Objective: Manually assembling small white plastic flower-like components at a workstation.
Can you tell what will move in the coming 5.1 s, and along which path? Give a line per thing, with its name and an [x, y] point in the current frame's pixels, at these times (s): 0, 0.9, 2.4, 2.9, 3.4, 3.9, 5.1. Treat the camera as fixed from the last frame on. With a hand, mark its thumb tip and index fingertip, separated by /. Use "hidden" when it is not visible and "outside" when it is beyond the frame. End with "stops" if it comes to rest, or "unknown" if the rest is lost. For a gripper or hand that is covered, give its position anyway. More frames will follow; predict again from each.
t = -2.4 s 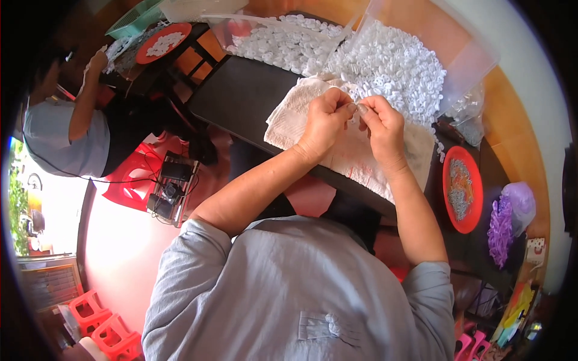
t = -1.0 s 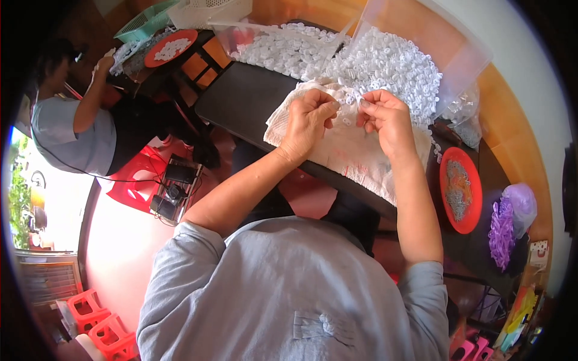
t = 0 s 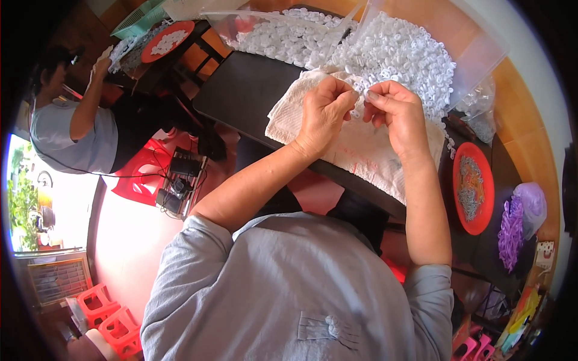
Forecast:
small white plastic piece: [365, 94] [363, 96] [359, 116] [353, 93] hidden hidden hidden
left hand: [354, 94]/[351, 99] [359, 99]/[355, 100] [372, 128]/[354, 114] [362, 97]/[346, 93] [367, 69]/[366, 66] [374, 118]/[371, 109] [369, 107]/[368, 106]
right hand: [372, 92]/[369, 94] [371, 94]/[367, 95] [365, 108]/[366, 120] [371, 89]/[370, 102] [410, 76]/[405, 83] [396, 96]/[399, 98] [378, 106]/[378, 111]

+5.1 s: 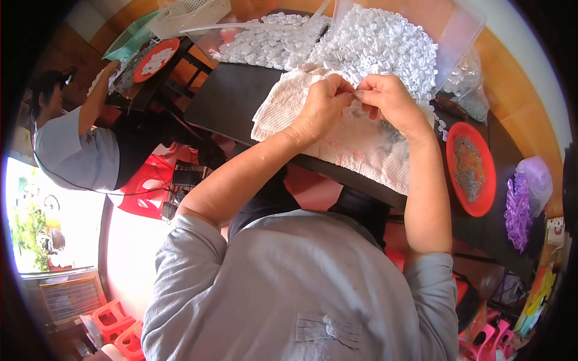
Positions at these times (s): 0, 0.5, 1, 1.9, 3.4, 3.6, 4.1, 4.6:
small translucent ring with metal pin: hidden hidden hidden [351, 96] [346, 102] [347, 104] [343, 105] [342, 107]
left hand: [352, 98]/[351, 97] [346, 99]/[344, 96] [357, 136]/[357, 132] [344, 92]/[343, 101] [339, 102]/[338, 107] stops
right hand: [360, 96]/[360, 100] [372, 96]/[373, 97] [374, 93]/[374, 94] [359, 98]/[357, 96] [356, 105]/[353, 103] [357, 106]/[354, 102] [352, 107]/[348, 104] [352, 106]/[350, 104]

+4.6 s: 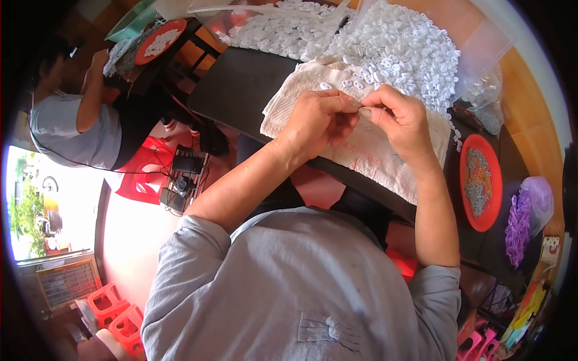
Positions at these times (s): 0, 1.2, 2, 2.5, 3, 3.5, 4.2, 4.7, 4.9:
small translucent ring with metal pin: [361, 107] [388, 86] [369, 94] [360, 96] [357, 97] [356, 97] [360, 97] [355, 92] [314, 72]
left hand: [354, 101]/[354, 109] [357, 100]/[362, 93] [358, 100]/[355, 101] [352, 95]/[351, 96] [352, 97]/[351, 98] [354, 95]/[353, 96] [356, 98]/[353, 100] [350, 94]/[349, 96] [312, 72]/[315, 76]
right hand: [372, 108]/[370, 105] [395, 89]/[390, 88] [376, 94]/[373, 95] [369, 99]/[366, 99] [367, 99]/[366, 100] [363, 98]/[363, 99] [368, 99]/[366, 99] [363, 99]/[359, 97] [383, 105]/[377, 96]

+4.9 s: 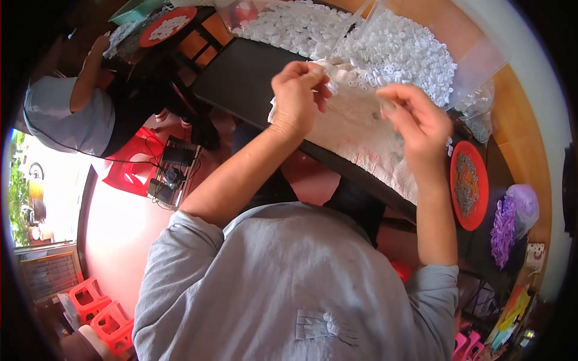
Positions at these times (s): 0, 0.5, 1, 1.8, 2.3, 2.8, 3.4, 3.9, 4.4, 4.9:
small white plastic piece: hidden hidden hidden hidden hidden [354, 94] [392, 85] [386, 86] [384, 86] [381, 88]
small translucent ring with metal pin: [322, 69] [323, 72] [315, 70] [317, 73] [318, 75] [328, 80] [386, 83] hidden hidden hidden
left hand: [320, 69]/[322, 73] [319, 72]/[319, 73] [313, 73]/[313, 74] [315, 73]/[314, 75] [317, 75]/[317, 77] [324, 81]/[324, 83] [381, 81]/[379, 84] [373, 83]/[373, 87] [373, 84]/[372, 88] [372, 87]/[370, 90]
right hand: [390, 102]/[384, 95] outside/[368, 335] [351, 84]/[346, 81] [361, 103]/[349, 98] [353, 102]/[358, 102] [355, 93]/[354, 92] [399, 87]/[393, 82] [392, 88]/[387, 83] [391, 88]/[386, 82] [386, 90]/[381, 85]

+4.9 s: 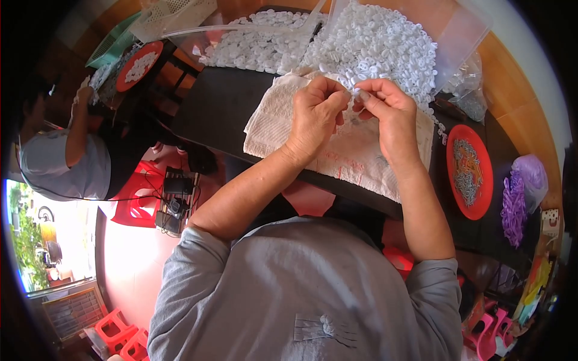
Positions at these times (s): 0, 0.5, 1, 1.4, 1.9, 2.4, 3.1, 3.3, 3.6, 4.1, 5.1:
small white plastic piece: [356, 92] [361, 95] [363, 111] [358, 110] [361, 110] [360, 116] [357, 120] [355, 112] [359, 100] hidden hidden
left hand: [346, 94]/[345, 97] [362, 102]/[359, 94] [366, 126]/[363, 103] [366, 126]/[365, 100] [368, 123]/[365, 103] [369, 128]/[360, 113] [370, 134]/[355, 117] [368, 124]/[351, 109] [368, 107]/[353, 95] [354, 105]/[351, 100] [346, 120]/[345, 113]
right hand: [362, 93]/[356, 88] [370, 90]/[366, 98] [369, 101]/[365, 109] [365, 105]/[362, 111] [367, 104]/[365, 110] [367, 109]/[362, 117] [363, 111]/[360, 121] [363, 106]/[360, 118] [378, 92]/[371, 103] [404, 77]/[394, 82] [372, 91]/[373, 96]

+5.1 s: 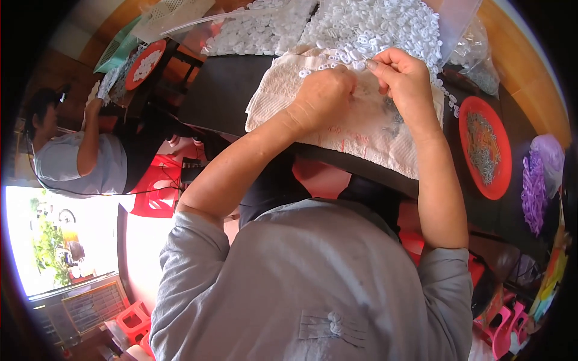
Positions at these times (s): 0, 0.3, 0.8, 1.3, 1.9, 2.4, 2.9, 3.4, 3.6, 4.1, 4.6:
left hand: [350, 96]/[348, 89] [346, 80]/[347, 79] [339, 71]/[345, 75] [329, 79]/[333, 84] [324, 67]/[319, 62] [351, 74]/[349, 72] [357, 83]/[354, 77] [341, 72]/[339, 73] [340, 75]/[339, 75] [340, 74]/[338, 75] [342, 78]/[340, 77]
right hand: [370, 62]/[373, 67] [368, 73]/[368, 74] [360, 81]/[356, 73] [357, 81]/[353, 75] [364, 80]/[360, 73] [361, 67]/[356, 68] [364, 69]/[360, 69] [354, 72]/[352, 71] [353, 75]/[351, 76] [356, 72]/[353, 71] [351, 74]/[353, 74]

